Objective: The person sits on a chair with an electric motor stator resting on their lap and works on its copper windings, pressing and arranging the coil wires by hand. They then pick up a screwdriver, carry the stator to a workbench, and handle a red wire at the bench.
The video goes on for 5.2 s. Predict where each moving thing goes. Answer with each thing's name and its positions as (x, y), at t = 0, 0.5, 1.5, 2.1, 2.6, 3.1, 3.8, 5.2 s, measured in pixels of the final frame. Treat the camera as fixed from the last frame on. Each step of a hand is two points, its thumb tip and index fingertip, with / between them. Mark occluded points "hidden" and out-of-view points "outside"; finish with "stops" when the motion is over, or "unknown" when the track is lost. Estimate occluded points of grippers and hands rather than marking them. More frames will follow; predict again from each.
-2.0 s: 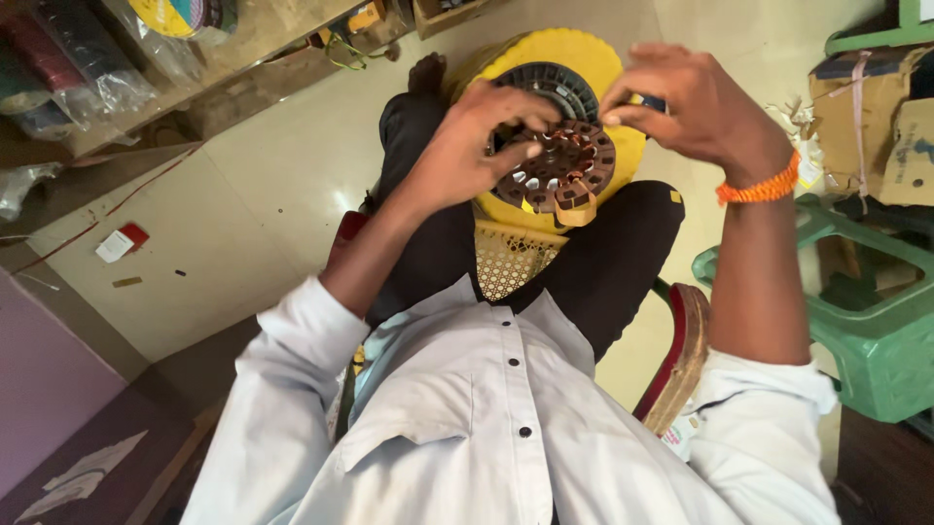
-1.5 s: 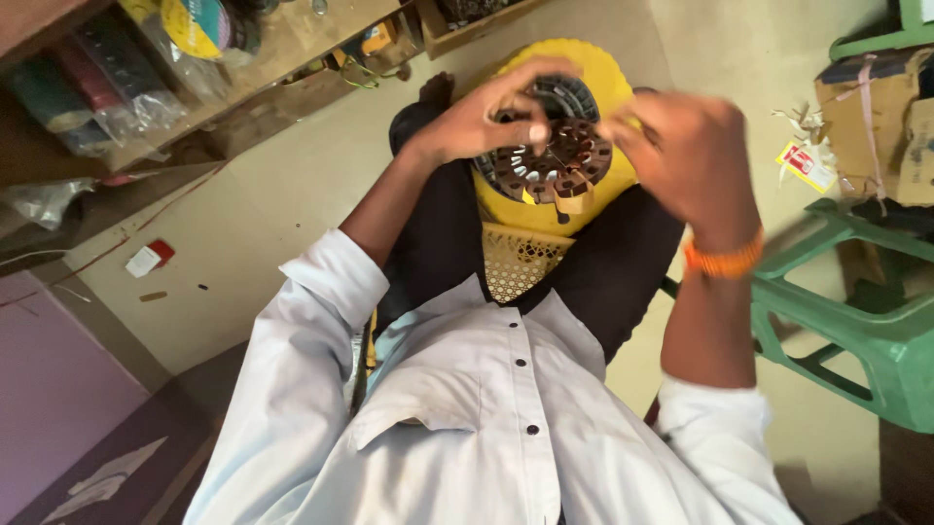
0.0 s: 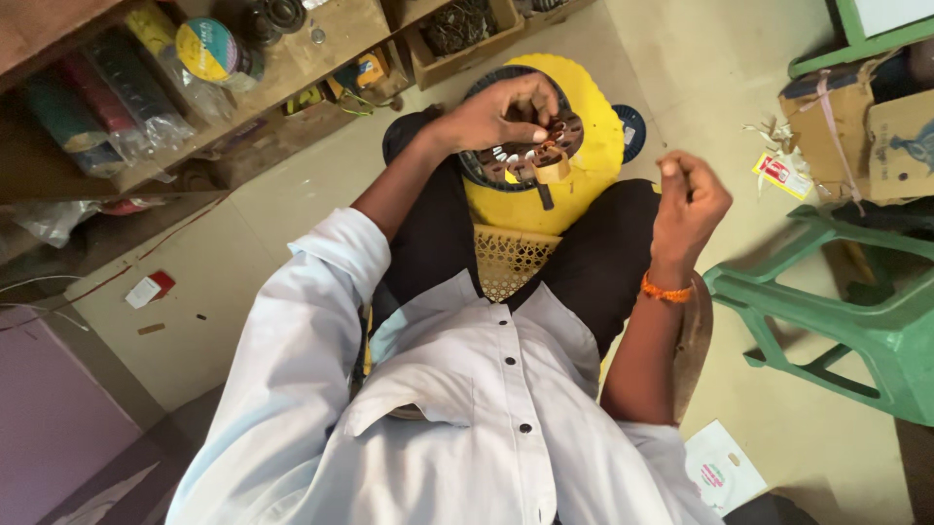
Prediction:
motor stator with copper windings: (536, 141) (551, 156) (549, 141) (541, 163) (534, 166) (531, 162) (535, 155) (541, 159)
left hand: (547, 141)/(553, 120) (509, 124)/(511, 116) (539, 145)/(503, 118) (533, 109)/(532, 23) (514, 86)/(536, 102) (539, 82)/(553, 117) (542, 159)/(519, 133) (535, 121)/(524, 56)
right hand: (671, 159)/(665, 162) (644, 68)/(652, 73) outside (540, 18)/(542, 12) (584, 153)/(587, 148) (567, 233)/(564, 228) (616, 227)/(616, 219) (544, 51)/(544, 42)

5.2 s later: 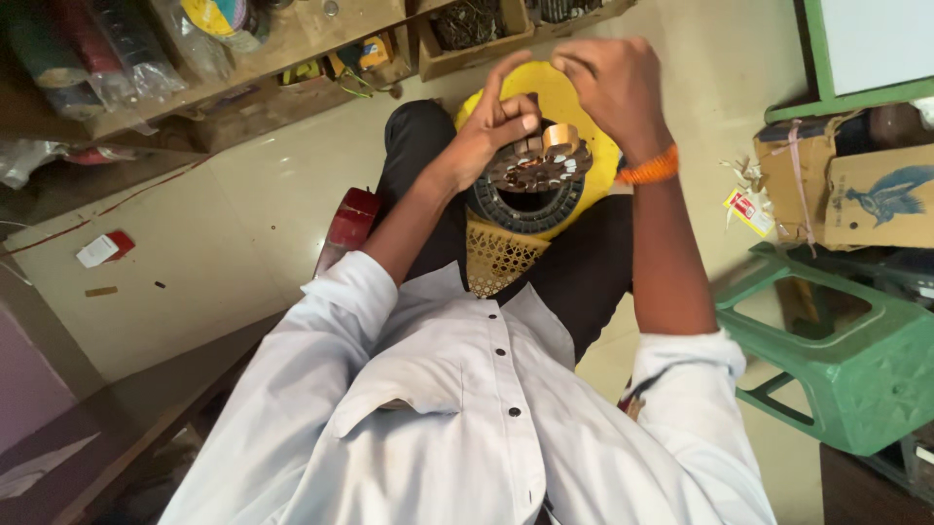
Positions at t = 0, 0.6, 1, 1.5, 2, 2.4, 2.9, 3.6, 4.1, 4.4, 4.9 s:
left hand: (540, 123)/(536, 60) (549, 126)/(560, 114) (563, 188)/(542, 121) (554, 167)/(541, 131) (550, 156)/(536, 116) (545, 118)/(527, 47) (546, 129)/(572, 97) (551, 161)/(547, 121) (555, 164)/(553, 126) (543, 140)/(515, 71) (555, 114)/(569, 94)
right hand: (557, 58)/(558, 49) (558, 203)/(557, 192) (574, 222)/(571, 213) (600, 150)/(601, 141) (547, 88)/(545, 82) (558, 90)/(564, 82) (574, 191)/(575, 189) (616, 189)/(618, 186) (575, 78)/(574, 73) (541, 85)/(542, 79) (579, 148)/(580, 139)

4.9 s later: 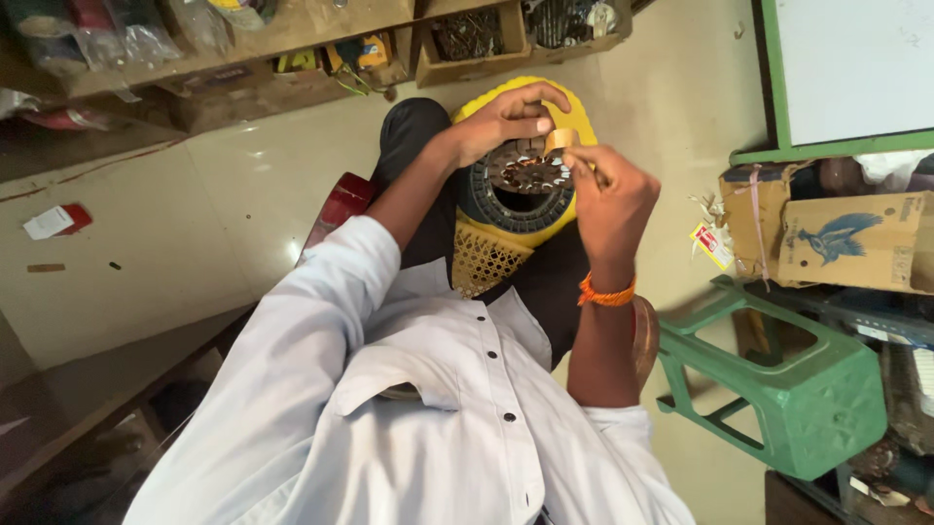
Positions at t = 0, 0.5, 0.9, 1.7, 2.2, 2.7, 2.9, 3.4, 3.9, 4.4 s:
left hand: (549, 125)/(564, 108) (541, 154)/(563, 104) (543, 171)/(547, 122) (535, 108)/(513, 66) (549, 132)/(556, 44) (544, 134)/(560, 75) (554, 187)/(558, 106) (545, 169)/(546, 105) (533, 130)/(508, 71) (543, 139)/(570, 81)
right hand: (572, 156)/(574, 148) (538, 227)/(539, 221) (586, 216)/(586, 209) (556, 99)/(554, 97) (573, 168)/(578, 162) (523, 223)/(524, 219) (548, 233)/(549, 228) (582, 125)/(585, 120) (547, 96)/(548, 91) (569, 169)/(573, 159)

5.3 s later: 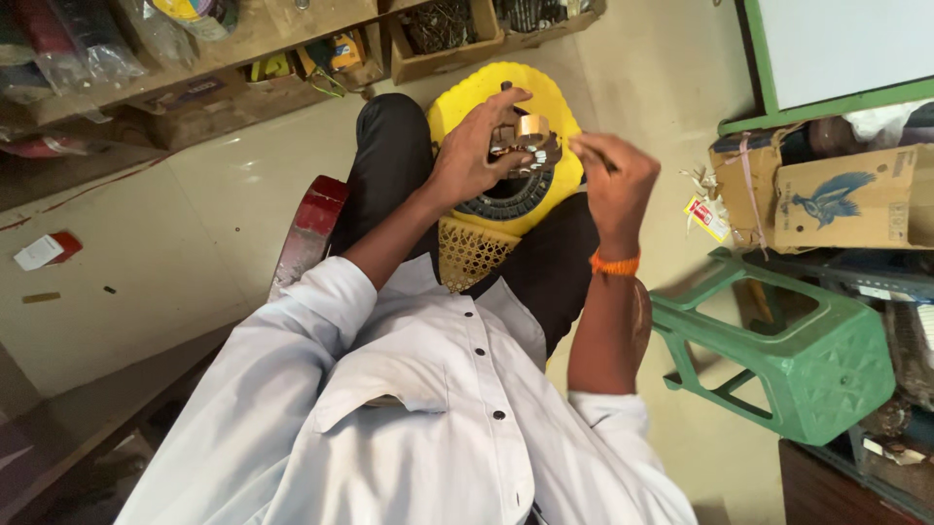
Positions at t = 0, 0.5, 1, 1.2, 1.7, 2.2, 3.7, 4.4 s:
left hand: (529, 163)/(525, 94) (532, 154)/(507, 85) (516, 113)/(500, 44) (524, 118)/(536, 55) (516, 136)/(535, 90) (524, 175)/(521, 113) (527, 162)/(495, 116) (509, 121)/(492, 40)
right hand: (578, 146)/(583, 138) (533, 89)/(531, 85) (544, 83)/(548, 75) (547, 132)/(550, 123) (519, 212)/(520, 208) (557, 194)/(558, 187) (524, 81)/(525, 77) (552, 107)/(556, 100)

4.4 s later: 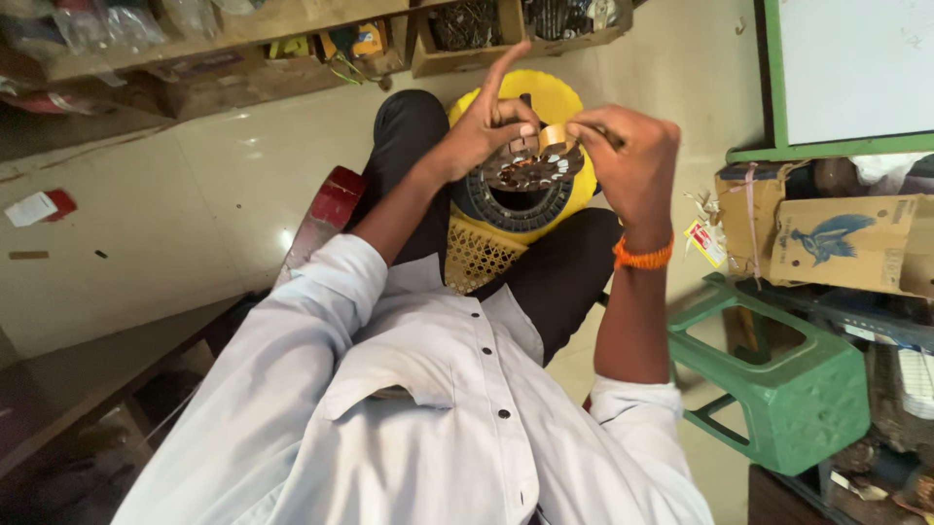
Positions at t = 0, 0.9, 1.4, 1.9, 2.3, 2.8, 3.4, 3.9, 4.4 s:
left hand: (530, 130)/(522, 49) (533, 121)/(530, 38) (537, 122)/(557, 89) (553, 180)/(529, 108) (533, 164)/(530, 121) (539, 167)/(517, 101) (541, 133)/(539, 48) (530, 136)/(547, 74) (534, 163)/(533, 119)
right hand: (577, 124)/(582, 117) (553, 188)/(556, 189) (530, 224)/(528, 223) (570, 231)/(569, 226) (590, 129)/(594, 124) (544, 79)/(546, 71) (570, 144)/(576, 129) (529, 218)/(530, 213) (584, 162)/(589, 153)

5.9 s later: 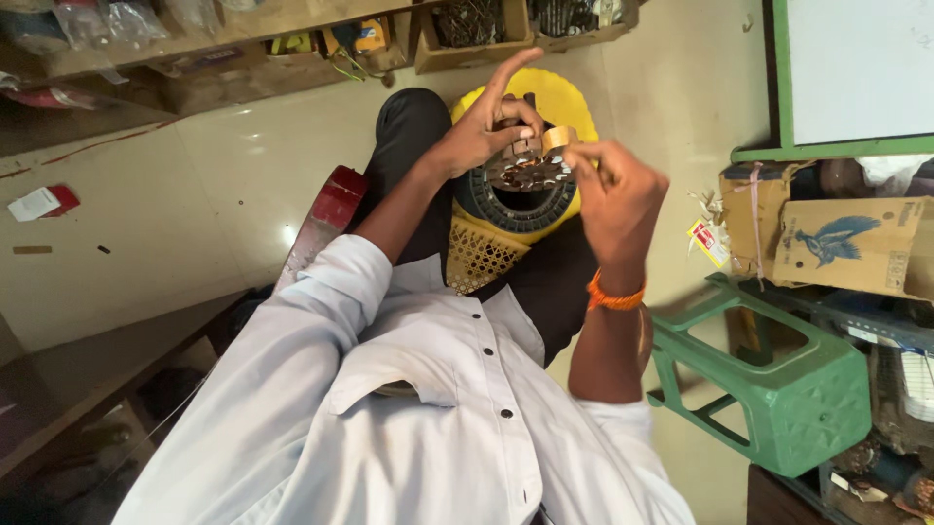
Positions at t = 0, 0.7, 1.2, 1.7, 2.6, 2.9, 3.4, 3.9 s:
left hand: (531, 136)/(532, 55) (538, 181)/(531, 115) (534, 163)/(525, 140) (517, 116)/(499, 81) (533, 129)/(531, 51) (536, 127)/(543, 66) (537, 179)/(527, 104) (534, 161)/(522, 137)
right hand: (575, 159)/(579, 155) (542, 229)/(542, 223) (593, 114)/(600, 106) (545, 93)/(548, 85) (561, 159)/(566, 155) (561, 167)/(564, 167) (544, 219)/(544, 217) (601, 160)/(604, 151)

